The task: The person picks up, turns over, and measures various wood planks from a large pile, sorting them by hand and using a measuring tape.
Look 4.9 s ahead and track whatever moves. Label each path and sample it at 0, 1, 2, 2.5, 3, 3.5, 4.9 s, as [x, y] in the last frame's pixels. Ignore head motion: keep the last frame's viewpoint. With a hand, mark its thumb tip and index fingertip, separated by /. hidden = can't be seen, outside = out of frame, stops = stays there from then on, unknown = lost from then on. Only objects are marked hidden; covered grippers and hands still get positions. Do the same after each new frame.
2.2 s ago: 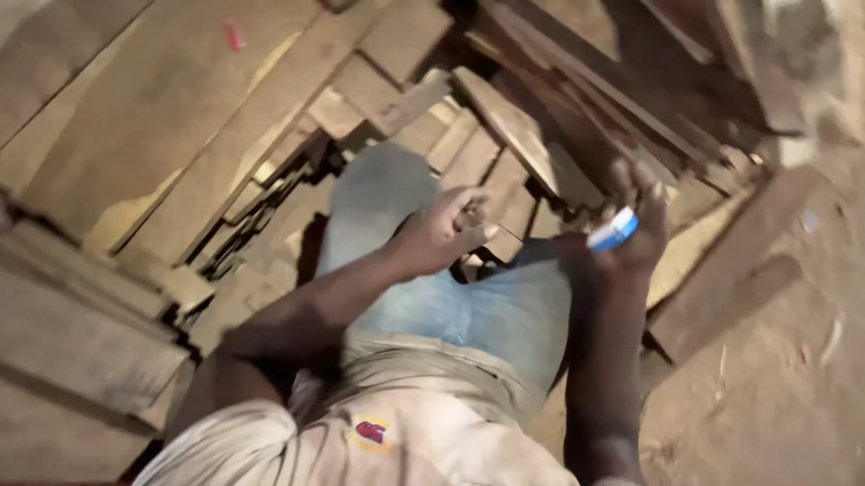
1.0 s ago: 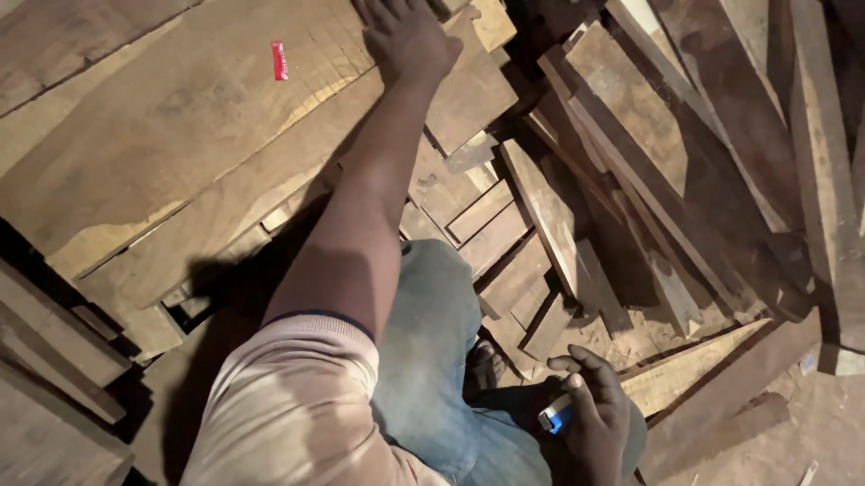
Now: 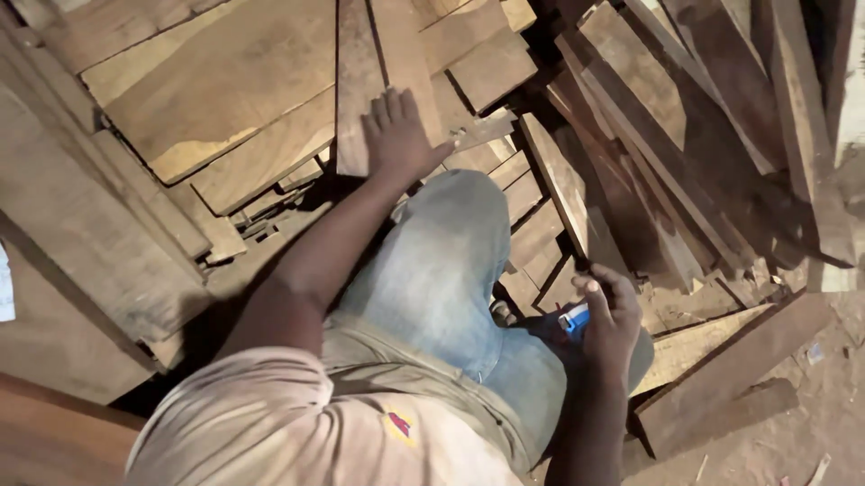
blue tape measure: [574, 320] [573, 336] [641, 381] [660, 309] [646, 314] [583, 313] [563, 389]
short reddish-brown plank: [404, 65] [538, 172] [610, 246] [594, 202] [559, 185] stops
brown plank with pale end: [358, 84] [379, 113] [379, 113] [366, 91] [356, 109] [338, 115] [697, 227]
left hand: [450, 147]/[400, 90] [545, 227]/[538, 168] [514, 222]/[510, 184] [402, 165]/[352, 117] [383, 158]/[350, 124] [339, 168]/[326, 154] [571, 268]/[562, 247]
right hand: [592, 283]/[594, 268] [590, 298]/[595, 284] [684, 353]/[652, 326] [713, 273]/[671, 272] [691, 279]/[664, 261] [609, 270]/[589, 253] [586, 349]/[553, 323]

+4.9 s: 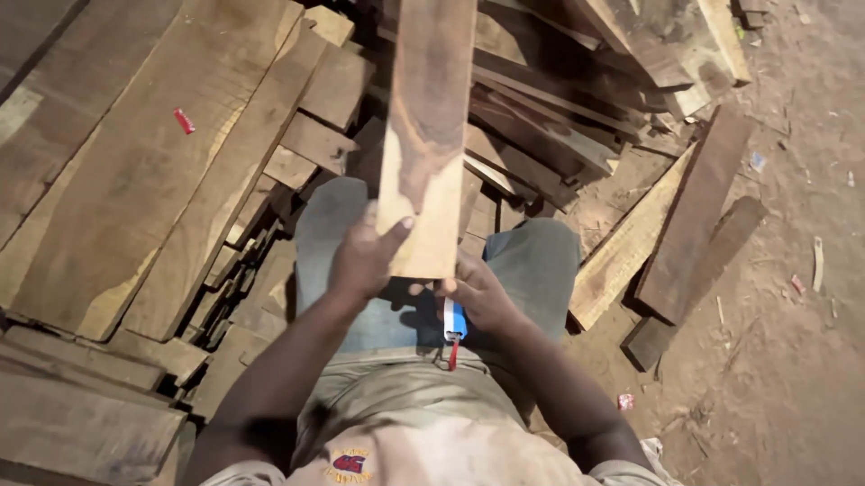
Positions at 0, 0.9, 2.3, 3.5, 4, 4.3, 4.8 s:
blue tape measure: [456, 319] [562, 284] [646, 141] [491, 212] stops
brown plank with pale end: [430, 135] [537, 124] [651, 79] hidden [538, 10] stops
long narrow tan plank: [230, 182] [230, 182] [230, 182] [186, 226] [212, 216] [209, 211] [191, 234]
left hand: [408, 223]/[400, 211] [484, 220]/[480, 199] [495, 261]/[485, 229] [239, 256]/[165, 244] [221, 270]/[177, 251] [202, 261]/[181, 250] [222, 275]/[147, 258]
right hand: [444, 276]/[423, 273] [589, 240]/[547, 219] [699, 107]/[674, 104] [506, 155]/[482, 161] [507, 158]/[483, 160] [502, 160]/[481, 162] [498, 160]/[478, 163]

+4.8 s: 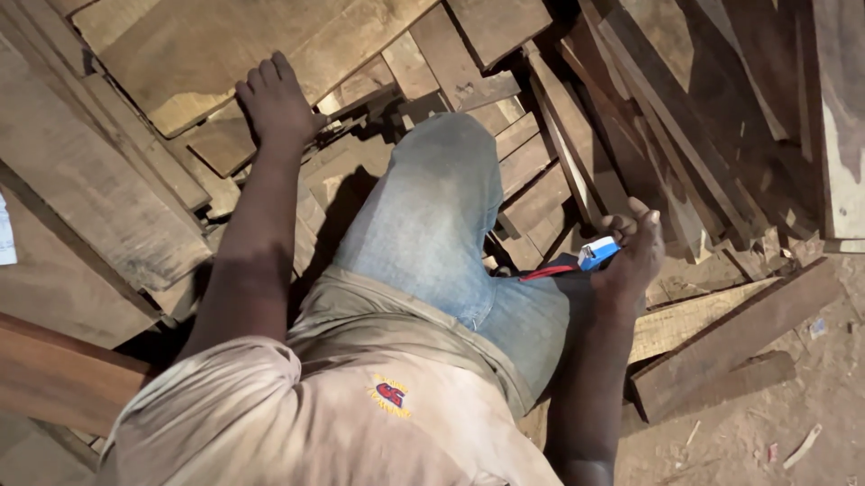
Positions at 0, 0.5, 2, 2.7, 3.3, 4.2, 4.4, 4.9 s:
blue tape measure: [599, 252] [599, 256] [638, 226] [559, 155] [508, 105] [493, 125] [506, 121] [545, 200]
long narrow tan plank: [331, 65] [394, 62] [395, 6] [395, 6] [395, 6] [395, 6] [395, 6] outside
left hand: [323, 119]/[274, 55] [378, 142]/[341, 119] [445, 25]/[451, 20] [409, 70]/[367, 11] [420, 85]/[393, 21] [415, 79]/[385, 14] [422, 84]/[394, 22] [428, 58]/[405, 32]
right hand: [659, 217]/[632, 201] [660, 220]/[633, 206] [631, 232]/[645, 220] [553, 154]/[556, 139] [499, 109]/[503, 99] [486, 131]/[490, 124] [498, 126]/[500, 109] [530, 200]/[539, 185]

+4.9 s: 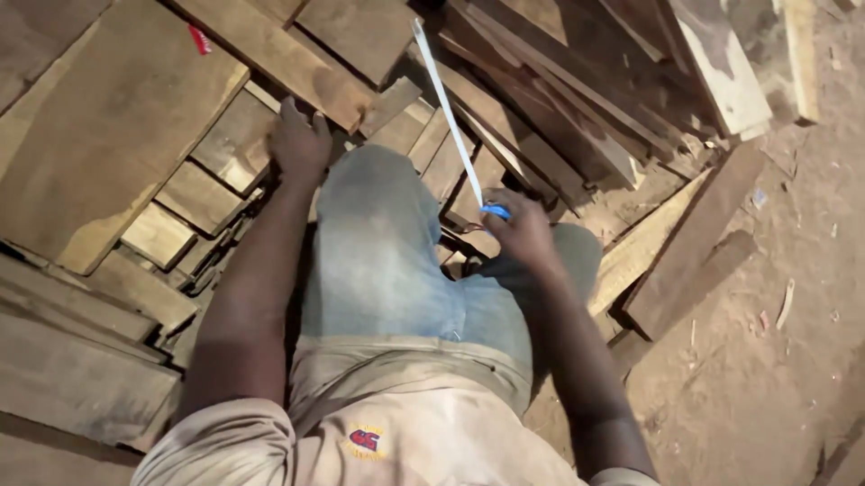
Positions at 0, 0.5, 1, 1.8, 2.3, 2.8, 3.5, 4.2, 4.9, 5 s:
blue tape measure: [496, 212] [501, 228] [492, 233] [497, 231] [482, 230] [480, 233] stops
long narrow tan plank: [277, 57] [237, 53] [348, 87] [662, 22] stops
wide board with yellow edges: [108, 135] [108, 135] [108, 135] [108, 135] [144, 176] [119, 200] [205, 188] [217, 171] [198, 162] [191, 167]
left hand: [322, 118]/[288, 102] [282, 91]/[276, 93] [346, 148]/[341, 99] [452, 129]/[449, 104] [121, 184]/[49, 219] [59, 220]/[0, 273] [294, 249]/[220, 248] [263, 239]/[237, 202] [199, 190]/[173, 175] [183, 191]/[157, 178]
right hand: [483, 219]/[483, 200] [492, 232]/[492, 215] [486, 242]/[482, 220] [491, 236]/[488, 220] [471, 233]/[470, 217] [468, 237]/[466, 221] stops

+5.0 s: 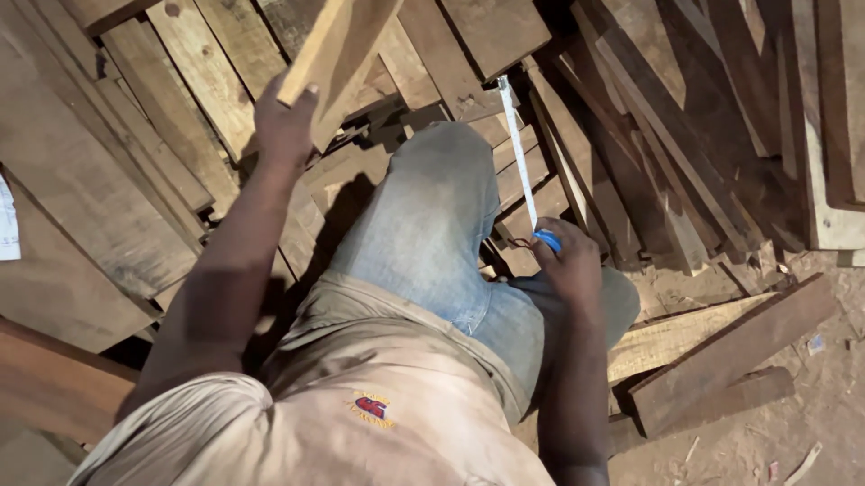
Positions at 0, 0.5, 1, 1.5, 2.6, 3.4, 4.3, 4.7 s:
blue tape measure: [547, 242] [547, 239] [531, 239] [519, 174] hidden outside [515, 273] [489, 242]
wide board with yellow edges: [341, 57] [343, 70] [404, 49] [466, 51] [563, 119] outside hidden hidden
left hand: [314, 82]/[298, 63] [263, 70]/[276, 68] [315, 51]/[342, 52] [447, 98]/[451, 99] [536, 89]/[528, 87] outside [271, 29]/[231, 27] unknown
right hand: [535, 241]/[541, 222] [537, 240]/[546, 215] [545, 210]/[532, 214] [548, 126]/[528, 124] [659, 314]/[682, 288] outside [544, 220]/[527, 210] [498, 203]/[504, 190]

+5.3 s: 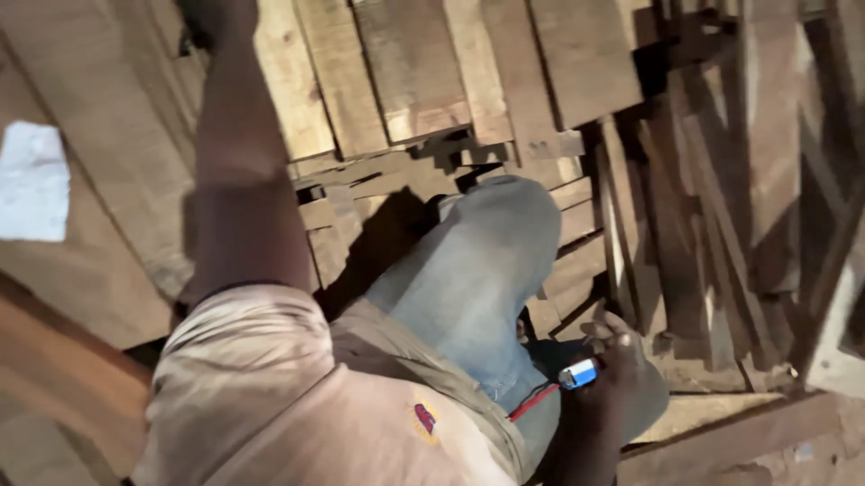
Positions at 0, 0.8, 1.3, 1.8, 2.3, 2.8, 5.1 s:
blue tape measure: [578, 374] [586, 370] [586, 379] [576, 380] [578, 384] [579, 387] outside
thick reddish plank with pale edge: hidden [387, 81] [413, 105] [424, 99] [446, 105] [548, 154] outside
right hand: [630, 337]/[600, 316] [638, 333]/[610, 311] [627, 339]/[616, 320] [613, 343]/[609, 324] [615, 348]/[612, 330] [619, 353]/[610, 334] outside

